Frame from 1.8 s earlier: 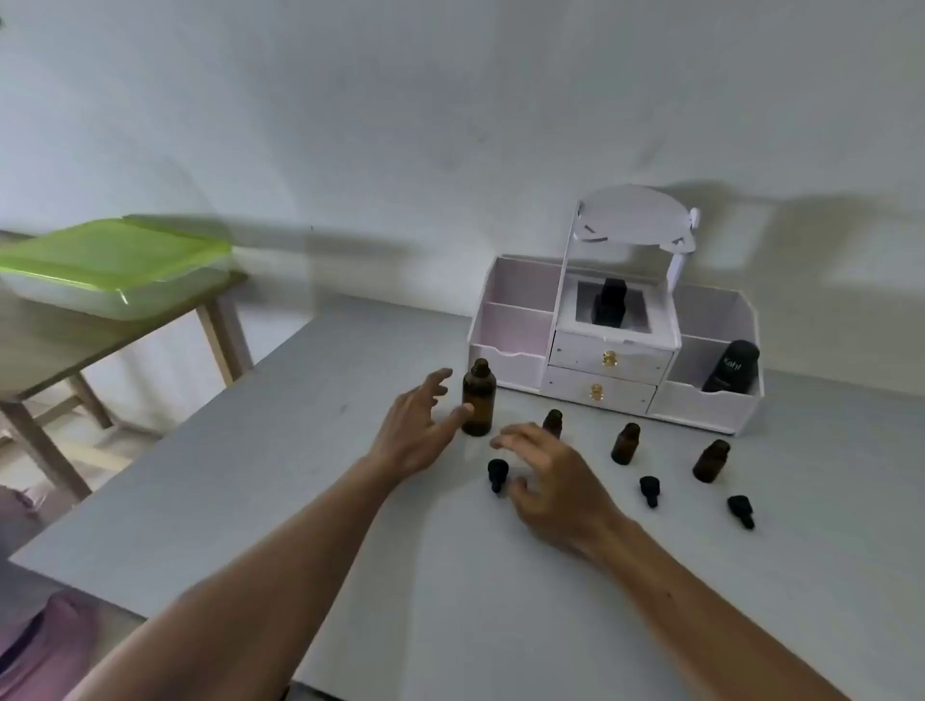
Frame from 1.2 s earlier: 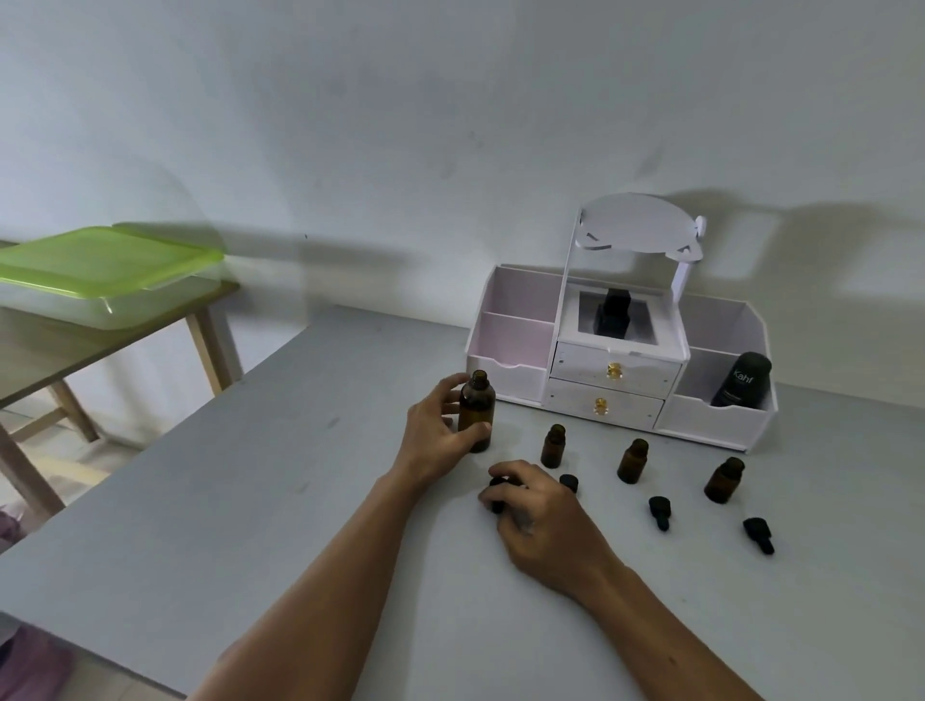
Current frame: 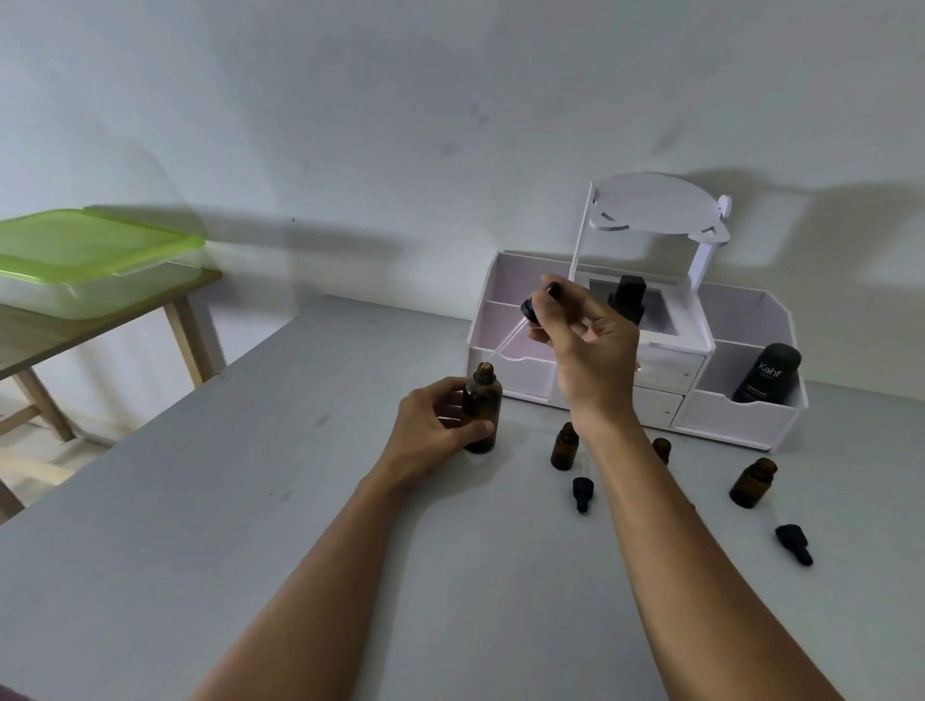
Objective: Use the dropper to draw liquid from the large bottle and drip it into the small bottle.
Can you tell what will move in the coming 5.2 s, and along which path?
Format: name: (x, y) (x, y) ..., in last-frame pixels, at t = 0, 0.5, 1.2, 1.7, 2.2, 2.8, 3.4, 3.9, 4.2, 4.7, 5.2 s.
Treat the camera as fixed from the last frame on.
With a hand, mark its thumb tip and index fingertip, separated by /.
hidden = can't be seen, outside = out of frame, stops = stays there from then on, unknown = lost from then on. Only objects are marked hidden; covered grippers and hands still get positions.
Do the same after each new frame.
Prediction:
long glass dropper with black cap: (532, 311) (486, 369) (485, 371) (485, 365) (526, 273) (628, 331) (609, 349) (606, 353) (603, 355) (597, 360) (609, 316)
left hand: (487, 425)/(483, 387) (486, 425)/(481, 387) (487, 425)/(480, 388) (484, 425)/(482, 390) (476, 392)/(456, 335) (577, 449)/(555, 397) (568, 454)/(562, 422) (567, 454)/(563, 422) (567, 453)/(561, 420) (567, 453)/(560, 420) (558, 450)/(546, 416)
right hand: (540, 300)/(542, 285) (484, 347)/(482, 342) (486, 351)/(482, 349) (485, 344)/(484, 339) (528, 254)/(534, 234) (629, 309)/(632, 304) (612, 327)/(612, 322) (603, 332)/(607, 326) (604, 333)/(606, 329) (595, 339)/(595, 333) (612, 294)/(612, 288)

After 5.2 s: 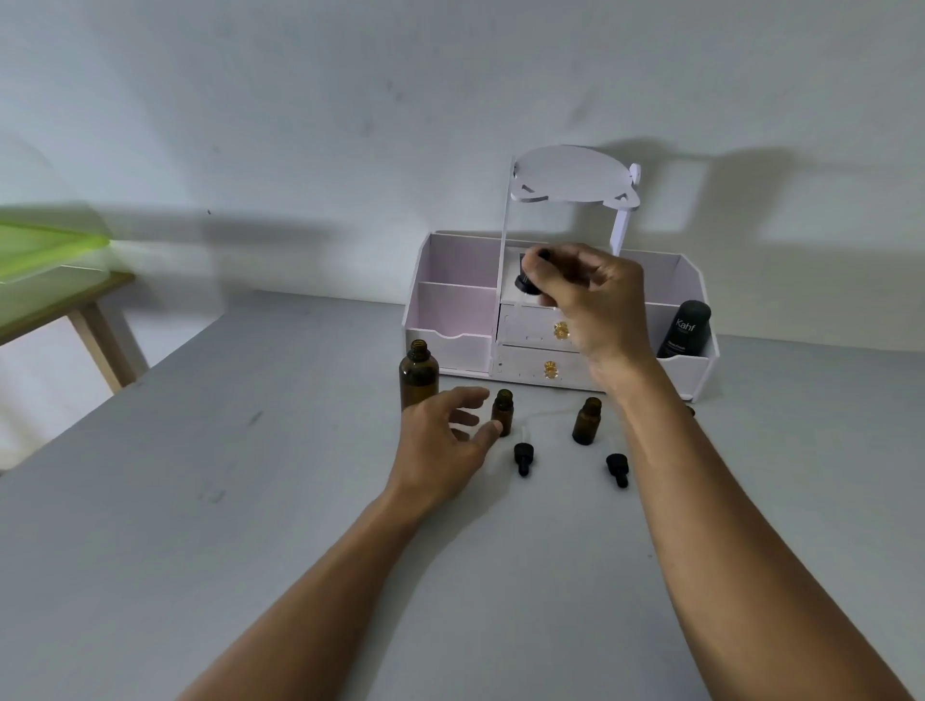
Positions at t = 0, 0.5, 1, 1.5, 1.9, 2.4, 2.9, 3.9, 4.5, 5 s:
long glass dropper with black cap: (529, 282) (472, 274) (432, 302) (419, 349) (419, 347) (429, 281) (537, 266) (527, 320) (521, 324) (521, 263)
left hand: (497, 419)/(484, 388) (416, 386)/(392, 342) (420, 406)/(413, 364) (420, 405)/(416, 366) (422, 405)/(416, 366) (413, 375)/(379, 325) (509, 409)/(496, 370) (505, 418)/(500, 392) (507, 417)/(499, 389) (468, 379)/(463, 366)
right hand: (530, 260)/(530, 255) (478, 252)/(476, 248) (432, 282)/(431, 281) (417, 328)/(418, 325) (417, 326)/(417, 324) (422, 262)/(426, 252) (539, 239)/(534, 241) (522, 296)/(520, 298) (515, 301)/(514, 301) (524, 237)/(522, 237)

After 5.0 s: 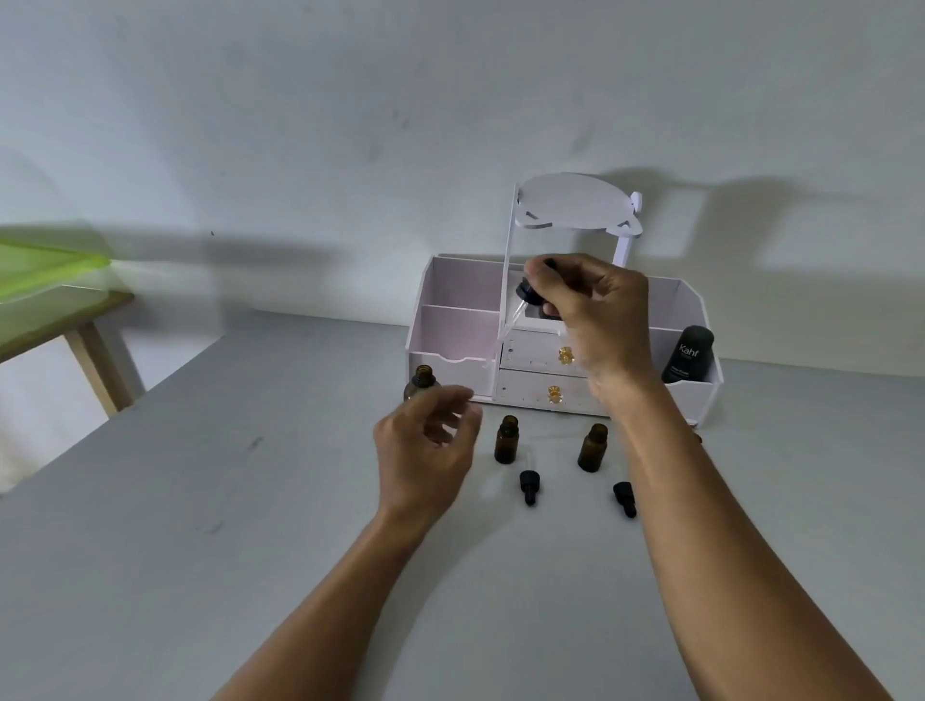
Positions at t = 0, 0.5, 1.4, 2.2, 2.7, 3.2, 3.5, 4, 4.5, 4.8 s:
long glass dropper with black cap: (529, 292) (472, 306) (423, 375) (425, 351) (490, 265) (550, 329) (541, 344) (533, 348) (531, 356) (529, 355)
left hand: (474, 406)/(469, 393) (432, 429)/(422, 380) (426, 428)/(421, 388) (429, 429)/(423, 384) (467, 411)/(463, 410) (515, 447)/(496, 400) (509, 445)/(505, 414) stops
right hand: (533, 266)/(531, 266) (474, 284)/(474, 285) (418, 354)/(417, 351) (417, 331)/(417, 333) (495, 238)/(487, 241) (546, 302)/(544, 303) (537, 316)/(533, 319) (526, 321)/(526, 327) (524, 330)/(526, 335) (521, 331)/(522, 332)

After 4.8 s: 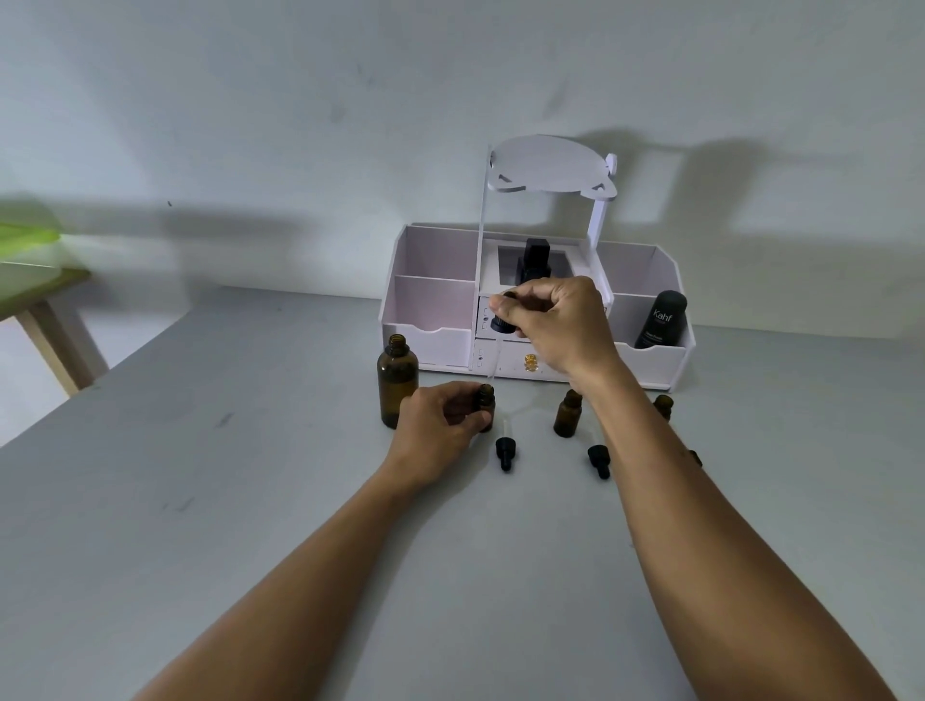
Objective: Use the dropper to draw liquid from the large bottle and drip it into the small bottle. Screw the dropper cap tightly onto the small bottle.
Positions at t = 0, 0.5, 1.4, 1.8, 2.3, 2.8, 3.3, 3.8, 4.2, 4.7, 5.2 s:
long glass dropper with black cap: (503, 322) (507, 273) (407, 285) (396, 346) stops
small black dropper cap: (506, 451) (506, 451) (506, 451) (506, 451) (506, 451) (511, 453) (506, 359) (487, 389) stops
left hand: (483, 415)/(479, 386) (453, 381)/(450, 358) (405, 392)/(397, 349) (405, 392)/(400, 349) (426, 371)/(429, 368) (473, 410)/(468, 369) (487, 418)/(480, 383) (484, 418)/(485, 392) stops
right hand: (495, 298)/(496, 299) (506, 244)/(509, 245) (403, 271)/(411, 251) (386, 326)/(395, 312) (505, 392)/(481, 375) (517, 467)/(486, 456) (504, 362)/(502, 349) (479, 390)/(483, 374) (485, 389)/(481, 366) stops

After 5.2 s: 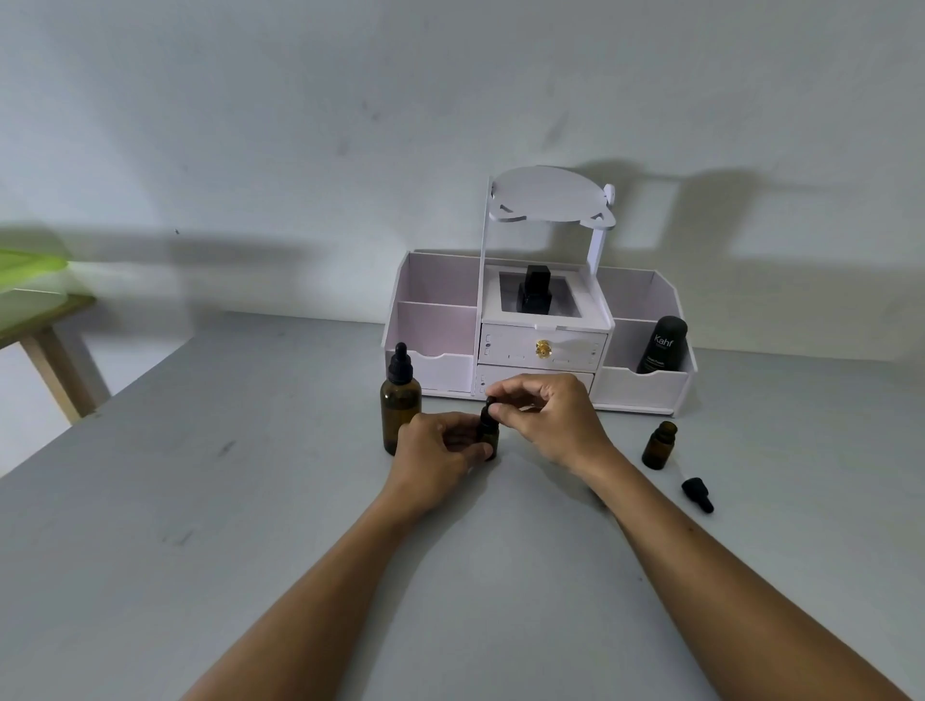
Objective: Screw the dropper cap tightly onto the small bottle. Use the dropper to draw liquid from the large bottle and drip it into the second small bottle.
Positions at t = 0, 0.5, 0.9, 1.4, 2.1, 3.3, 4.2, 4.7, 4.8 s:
long glass dropper with black cap: (399, 369) (399, 369) (399, 369) (399, 369) (399, 369) (398, 372) (457, 249) (636, 305) (639, 315)
left hand: (487, 449)/(484, 418) (486, 449)/(486, 421) (487, 448)/(486, 419) (486, 448)/(483, 418) (437, 407)/(433, 407) (405, 423)/(400, 386) (402, 382)/(375, 356) (582, 458)/(559, 410) (577, 455)/(548, 409)
right hand: (492, 411)/(489, 396) (483, 415)/(493, 397) (487, 414)/(490, 389) (489, 415)/(487, 398) (443, 321)/(444, 305) (393, 350)/(395, 348) (454, 226)/(452, 221) (625, 279)/(626, 275) (631, 291)/(629, 286)

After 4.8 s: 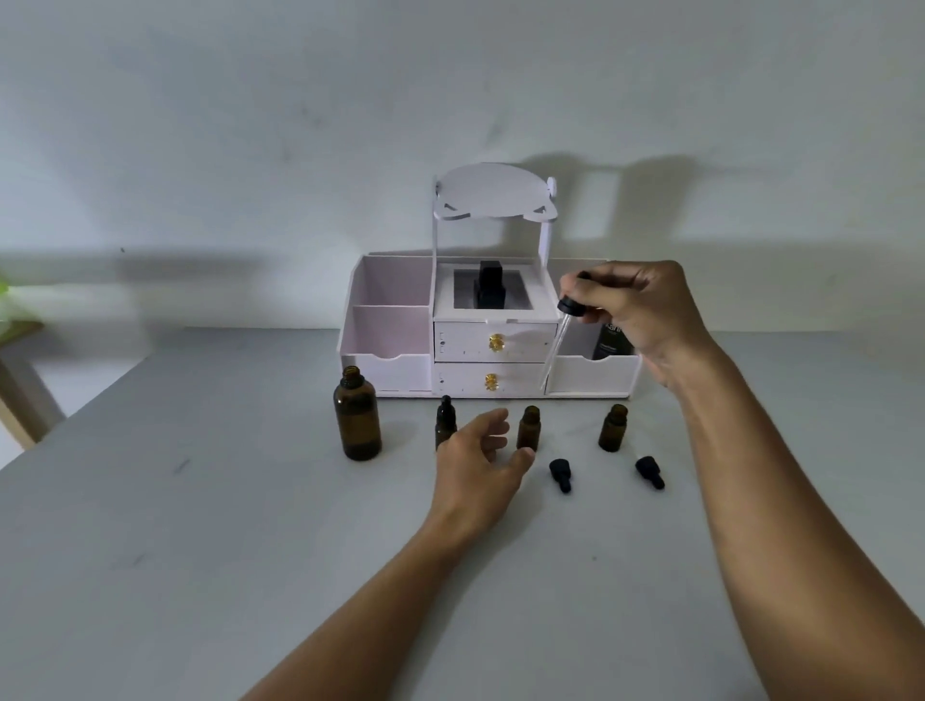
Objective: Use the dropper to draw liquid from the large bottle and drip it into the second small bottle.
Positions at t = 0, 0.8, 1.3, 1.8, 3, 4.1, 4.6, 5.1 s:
long glass dropper with black cap: (572, 305) (559, 329) (552, 337) (549, 342) (411, 291) (352, 374) stops
left hand: (531, 445)/(503, 402) (532, 438)/(533, 413) (529, 439)/(529, 413) (530, 438)/(531, 412) (350, 421)/(333, 379) (355, 426)/(353, 389) stops
right hand: (566, 282)/(565, 278) (550, 309)/(551, 307) (543, 317)/(544, 314) (539, 322)/(541, 317) (412, 270)/(412, 270) (342, 353)/(343, 349) (342, 353)/(344, 356) (335, 347)/(339, 345)

